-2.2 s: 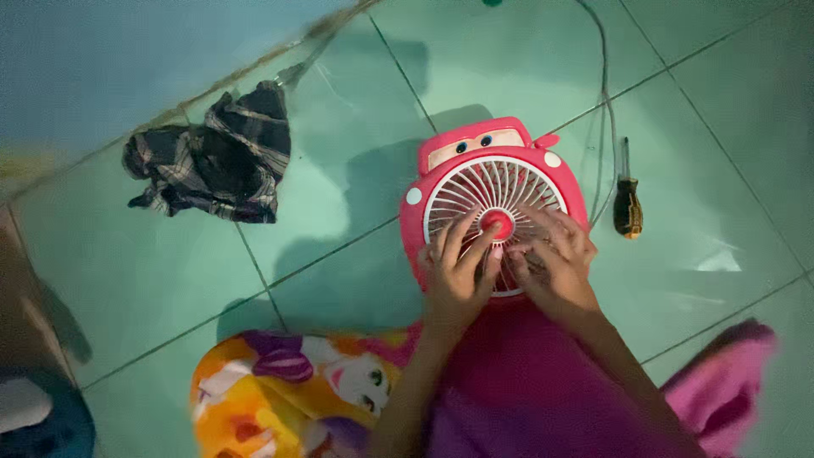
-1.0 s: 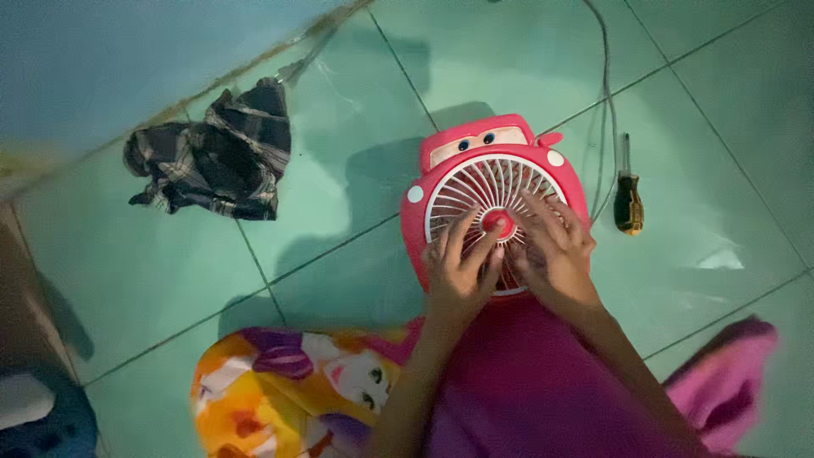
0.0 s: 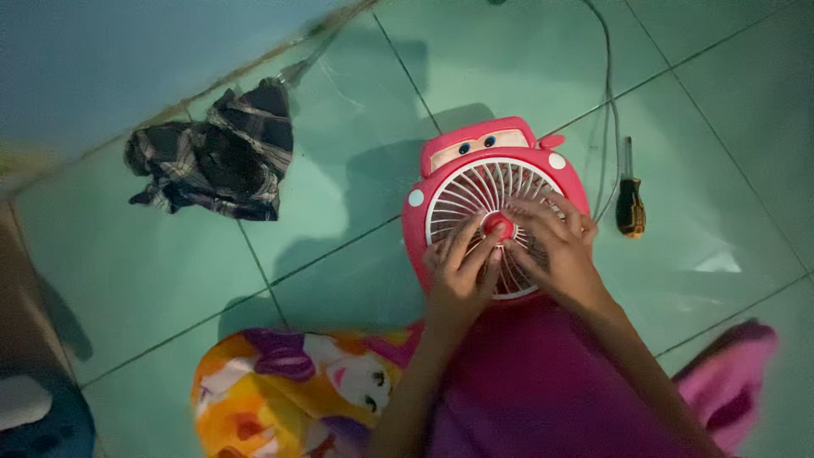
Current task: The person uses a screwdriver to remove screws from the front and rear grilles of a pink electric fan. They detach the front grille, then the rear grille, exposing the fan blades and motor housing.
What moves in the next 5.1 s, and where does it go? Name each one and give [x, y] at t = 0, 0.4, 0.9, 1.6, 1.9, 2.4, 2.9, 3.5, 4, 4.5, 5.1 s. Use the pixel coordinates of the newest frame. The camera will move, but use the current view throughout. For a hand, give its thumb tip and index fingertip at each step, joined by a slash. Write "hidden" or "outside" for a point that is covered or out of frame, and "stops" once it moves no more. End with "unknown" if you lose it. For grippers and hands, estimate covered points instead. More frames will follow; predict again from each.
left hand: [498, 255]/[497, 227] [478, 246]/[464, 221] [425, 222]/[407, 205] [439, 249]/[419, 245] [439, 244]/[414, 239] [424, 219]/[416, 209] [427, 224]/[417, 218] [433, 247]/[408, 249] [429, 199]/[410, 180] [438, 191]/[425, 190] [425, 220]/[419, 217]
right hand: [508, 251]/[509, 215] [508, 248]/[492, 214] [502, 249]/[498, 222] [491, 221]/[516, 206] [506, 245]/[508, 200] [492, 243]/[499, 210] [497, 242]/[509, 209] [492, 229]/[504, 198] [490, 231]/[513, 210] [490, 228]/[516, 211] [487, 226]/[510, 210]

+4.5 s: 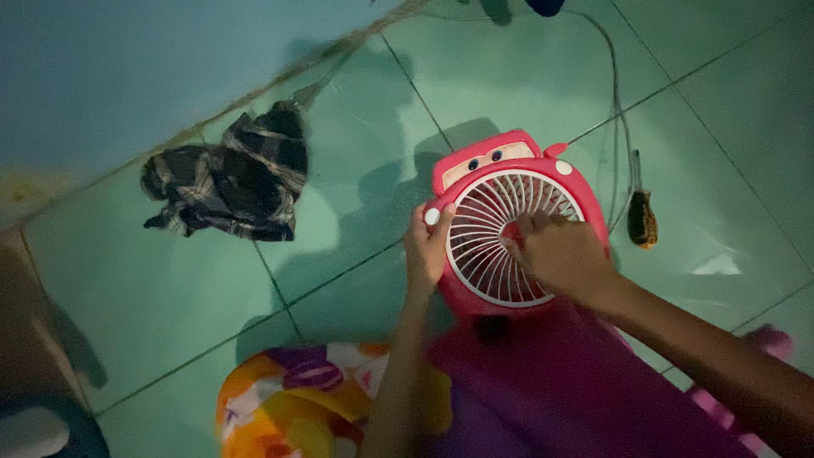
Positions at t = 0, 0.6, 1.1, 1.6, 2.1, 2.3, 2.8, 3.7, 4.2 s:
pink car-shaped electric fan: [513, 229] [508, 228] [511, 233] [510, 238] [506, 231] [512, 237] [509, 240] [515, 247] [519, 247]
left hand: [450, 209]/[436, 207] [439, 238]/[431, 235] [440, 234]/[426, 225] [452, 203]/[439, 193] [445, 202]/[423, 190] [456, 207]/[418, 182] [474, 251]/[427, 218] [446, 249]/[427, 218] [525, 281]/[524, 248]
right hand: [504, 245]/[529, 227] [502, 243]/[523, 227] [511, 263]/[532, 214] [498, 257]/[524, 236] [495, 250]/[519, 227] [518, 243]/[538, 216] [564, 256]/[555, 216] [576, 271]/[579, 265] [567, 282]/[577, 280]

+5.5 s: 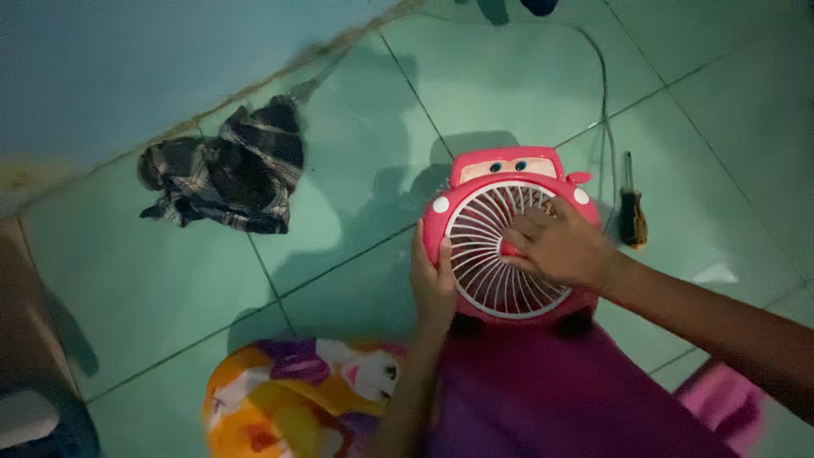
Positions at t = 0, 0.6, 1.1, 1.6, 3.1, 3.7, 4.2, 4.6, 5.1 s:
left hand: [443, 240]/[419, 221] [447, 233]/[427, 210] [446, 235]/[421, 215] [445, 244]/[419, 226] [447, 255]/[427, 241] [445, 258]/[423, 242] [435, 237]/[423, 214] [439, 240]/[422, 220] [444, 240]/[416, 218]
right hand: [508, 265]/[513, 233] [505, 265]/[521, 244] [506, 262]/[528, 235] [507, 255]/[525, 234] [503, 246]/[526, 233] [498, 244]/[527, 233] [493, 269]/[515, 242] [498, 258]/[524, 237] [501, 268]/[518, 231]

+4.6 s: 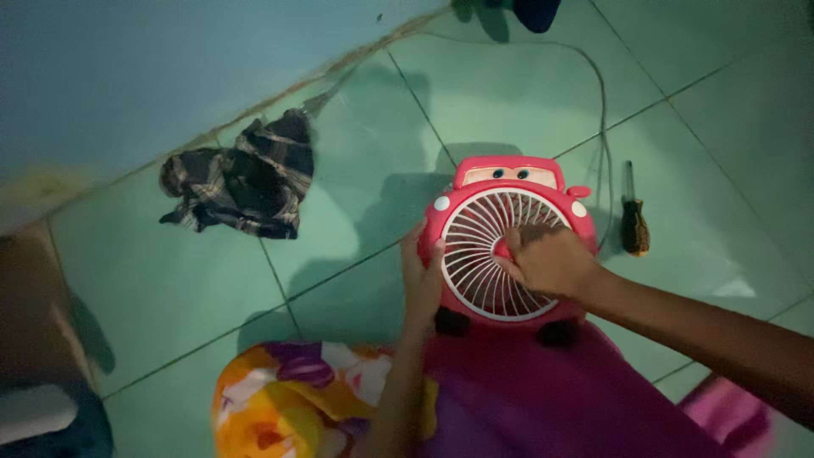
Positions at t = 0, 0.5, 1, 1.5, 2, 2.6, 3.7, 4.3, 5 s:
pink car-shaped electric fan: [507, 247] [511, 246] [505, 247] [500, 260] [512, 248] [508, 240] [513, 245] [513, 231] [516, 148]
left hand: [439, 242]/[423, 223] [444, 242]/[417, 221] [438, 245]/[418, 228] [437, 246]/[418, 236] [447, 252]/[428, 232] [442, 250]/[419, 233] [443, 227]/[439, 218] [442, 231]/[421, 203] [431, 192]/[416, 159]
right hand: [496, 260]/[521, 239] [498, 269]/[515, 233] [493, 265]/[512, 242] [490, 266]/[518, 261] [500, 263]/[518, 233] [499, 261]/[525, 236] [564, 209]/[573, 195] [577, 205]/[576, 186] [586, 205]/[602, 170]

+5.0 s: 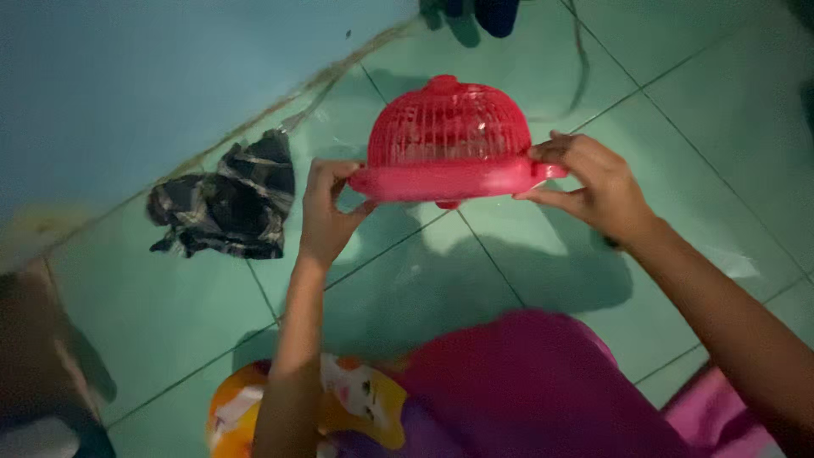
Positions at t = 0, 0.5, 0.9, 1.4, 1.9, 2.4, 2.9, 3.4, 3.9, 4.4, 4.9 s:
pink car-shaped electric fan: [450, 150] [447, 200] [446, 218] [442, 213] [442, 204] [445, 197] [442, 199] [447, 202] stops
small metal screw: hidden hidden hidden hidden hidden hidden [524, 242] [516, 245] [517, 240] [530, 255] [490, 245]
left hand: [380, 200]/[359, 170] [391, 248]/[378, 224] [387, 265]/[387, 244] [378, 260]/[382, 231] [414, 212]/[384, 193] [466, 248]/[379, 199] [466, 250]/[381, 207] [462, 258]/[380, 214] [484, 260]/[461, 223] [522, 265]/[522, 253] [486, 245]/[487, 239]
right hand: [528, 199]/[536, 163] [518, 233]/[526, 217] [515, 251]/[510, 240] [526, 262]/[524, 248] [576, 176]/[579, 150] [564, 162]/[565, 154] [539, 235]/[534, 230] [535, 236]/[528, 235] [528, 243]/[522, 241] [533, 256]/[526, 255] [578, 224]/[613, 196]

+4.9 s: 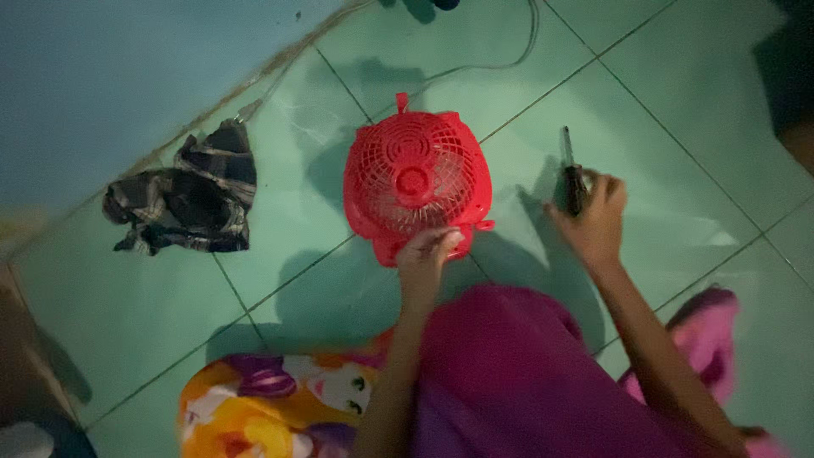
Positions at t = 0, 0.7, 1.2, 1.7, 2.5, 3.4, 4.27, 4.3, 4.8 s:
black and yellow screwdriver: [574, 178] [577, 213] [564, 241] [562, 241] [555, 245] [544, 252] [546, 260] [546, 260] [542, 243]
small metal screw: [459, 235] [458, 238] [478, 250] [479, 251] [469, 250] [463, 262] [465, 273] [466, 273] [471, 267]
left hand: [455, 236]/[456, 228] [441, 240]/[441, 230] [464, 255]/[463, 244] [464, 256]/[464, 245] [457, 253]/[457, 244] [450, 268]/[450, 254] [460, 281]/[458, 265] [460, 281]/[459, 265] [474, 275]/[472, 266]
right hand: [549, 208]/[583, 178] [618, 212]/[599, 221] [607, 224]/[585, 241] [604, 225]/[584, 240] [588, 233]/[574, 235] [581, 238]/[562, 238] [580, 244]/[562, 249] [580, 244]/[562, 249] [563, 228]/[554, 240]

